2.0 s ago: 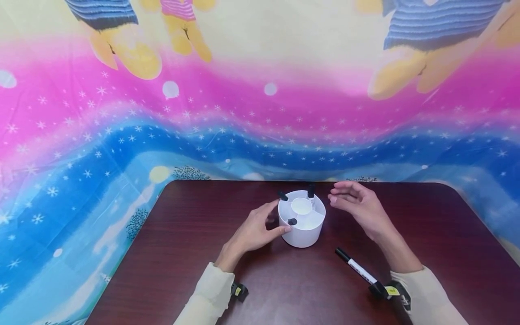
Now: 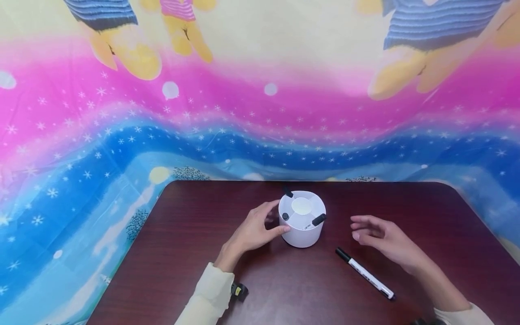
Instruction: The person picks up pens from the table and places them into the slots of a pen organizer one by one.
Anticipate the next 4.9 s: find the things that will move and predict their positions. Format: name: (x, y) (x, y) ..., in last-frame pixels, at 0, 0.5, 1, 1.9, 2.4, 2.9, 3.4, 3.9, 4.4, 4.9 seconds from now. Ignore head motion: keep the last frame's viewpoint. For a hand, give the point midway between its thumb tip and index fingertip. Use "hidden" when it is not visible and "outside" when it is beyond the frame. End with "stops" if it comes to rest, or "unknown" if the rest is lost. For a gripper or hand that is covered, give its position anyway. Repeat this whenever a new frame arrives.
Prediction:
white marker with black cap: (365, 273) (365, 273) (364, 272) (365, 253) (359, 230) (354, 210) (354, 198) (353, 191) (348, 189) (340, 189)
right hand: (356, 227) (362, 250) (359, 263) (361, 249) (358, 225) (358, 207) (356, 198) (357, 190) (352, 188) (343, 188)

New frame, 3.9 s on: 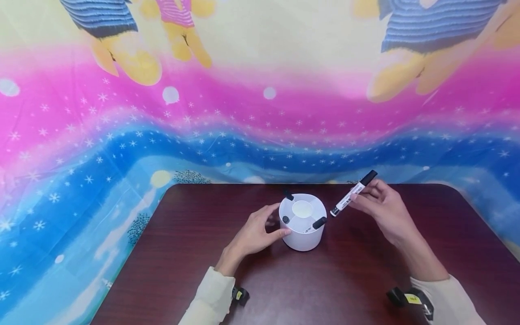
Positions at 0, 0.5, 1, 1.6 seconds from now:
white marker with black cap: (353, 193) (348, 191) (340, 192) (331, 194)
right hand: (358, 193) (352, 190) (344, 191) (334, 194)

